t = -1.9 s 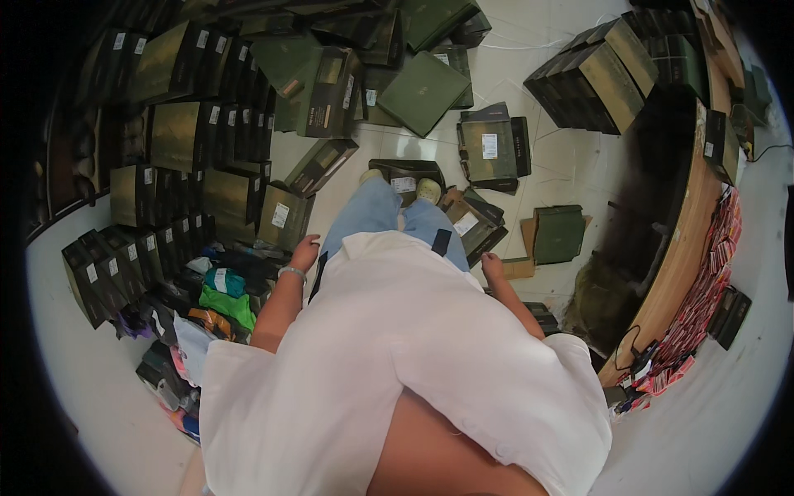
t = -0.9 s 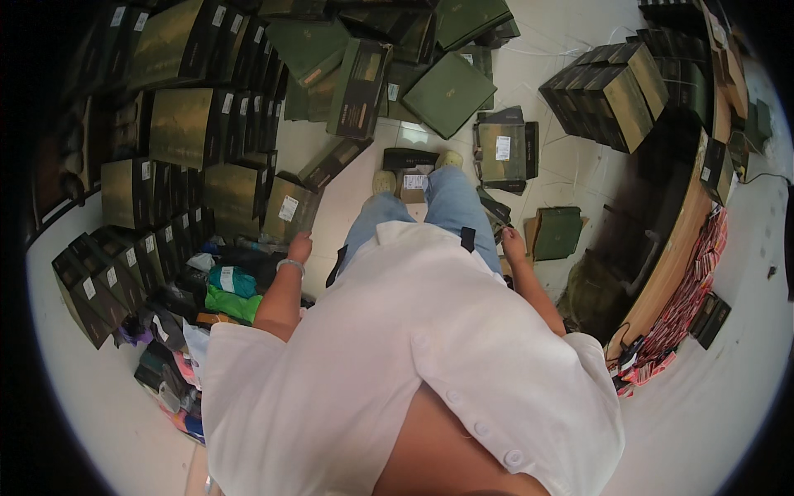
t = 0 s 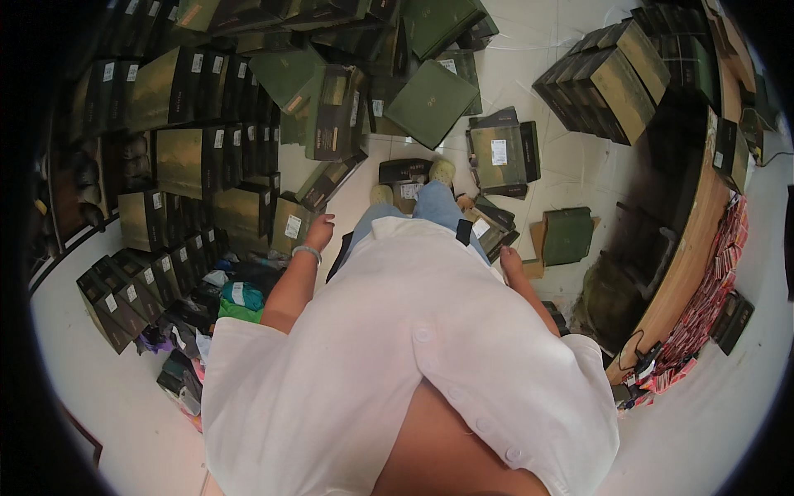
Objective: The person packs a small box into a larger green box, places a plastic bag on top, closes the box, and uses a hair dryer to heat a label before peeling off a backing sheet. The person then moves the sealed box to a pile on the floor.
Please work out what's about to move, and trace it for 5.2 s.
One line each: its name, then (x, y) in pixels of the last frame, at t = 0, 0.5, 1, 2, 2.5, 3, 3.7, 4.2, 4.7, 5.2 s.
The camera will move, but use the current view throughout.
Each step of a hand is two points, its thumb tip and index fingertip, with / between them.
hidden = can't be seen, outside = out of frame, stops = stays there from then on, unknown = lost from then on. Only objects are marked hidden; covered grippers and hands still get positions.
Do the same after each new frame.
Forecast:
left hand: (331, 224)/(334, 215) (327, 261)/(327, 253) (326, 221)/(327, 214) (351, 223)/(352, 214) (354, 246)/(357, 239) (348, 269)/(349, 262) (372, 315)/(369, 305) (371, 291)/(367, 283) (380, 293)/(376, 284) (453, 301)/(451, 296)
right hand: (501, 246)/(502, 249) (506, 206)/(507, 208) (509, 239)/(512, 242) (520, 216)/(522, 217) (534, 211)/(534, 217) (502, 205)/(504, 205) (510, 186)/(511, 185) (519, 217)/(521, 218) (520, 192)/(523, 191) (540, 98)/(542, 97)

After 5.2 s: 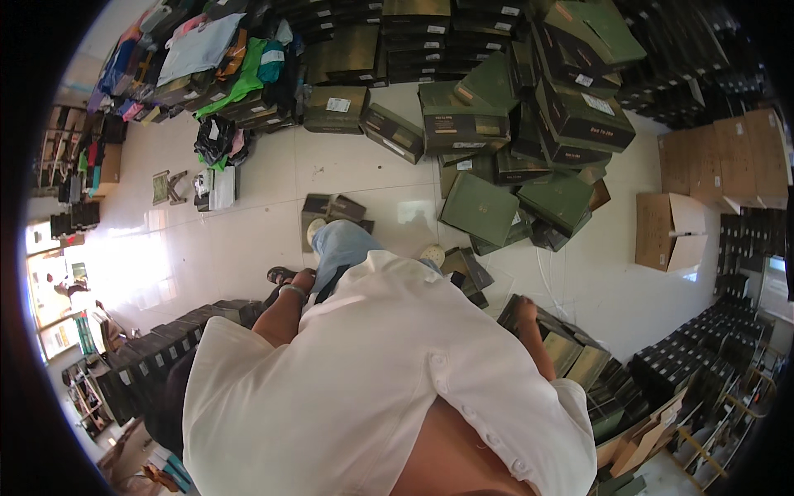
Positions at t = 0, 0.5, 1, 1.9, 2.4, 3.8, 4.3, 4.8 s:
left hand: (307, 276)/(309, 273) (303, 267)/(306, 267) (257, 260)/(259, 257) (266, 212)/(270, 212) (265, 227)/(268, 231) (309, 267)/(314, 266) (273, 247)/(279, 247) (263, 223)/(267, 224)
right hand: (516, 297)/(517, 298) (483, 268)/(481, 272) (394, 187)/(398, 189) (424, 150)/(430, 148) (406, 143)/(410, 147) (339, 109)/(348, 110) (197, 81)/(199, 83) (185, 64)/(183, 61)

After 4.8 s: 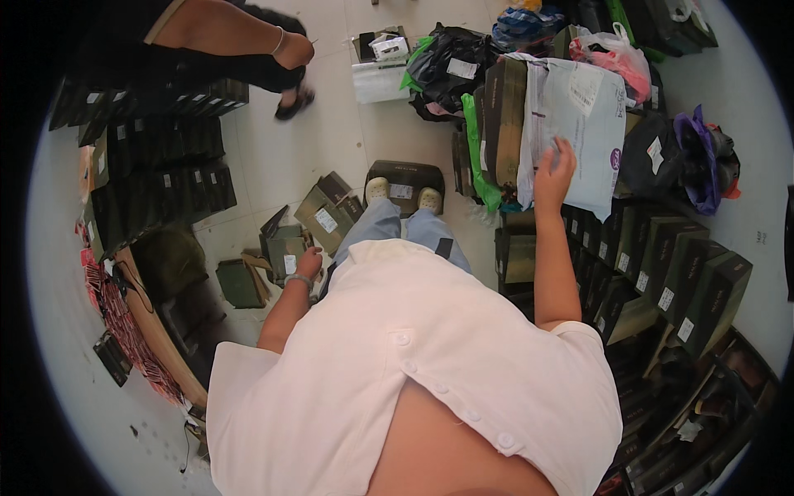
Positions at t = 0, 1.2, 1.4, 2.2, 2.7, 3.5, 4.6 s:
left hand: (317, 253)/(319, 246) (310, 209)/(315, 204) (309, 198)/(315, 194) (315, 192)/(318, 188) (328, 184)/(331, 180) (311, 186)/(315, 183) (317, 201)/(320, 198)
right hand: (548, 152)/(558, 140) (455, 145)/(455, 135) (444, 147)/(442, 138) (462, 129)/(460, 119) (448, 137)/(445, 126) (417, 106)/(416, 95) (447, 103)/(443, 92)

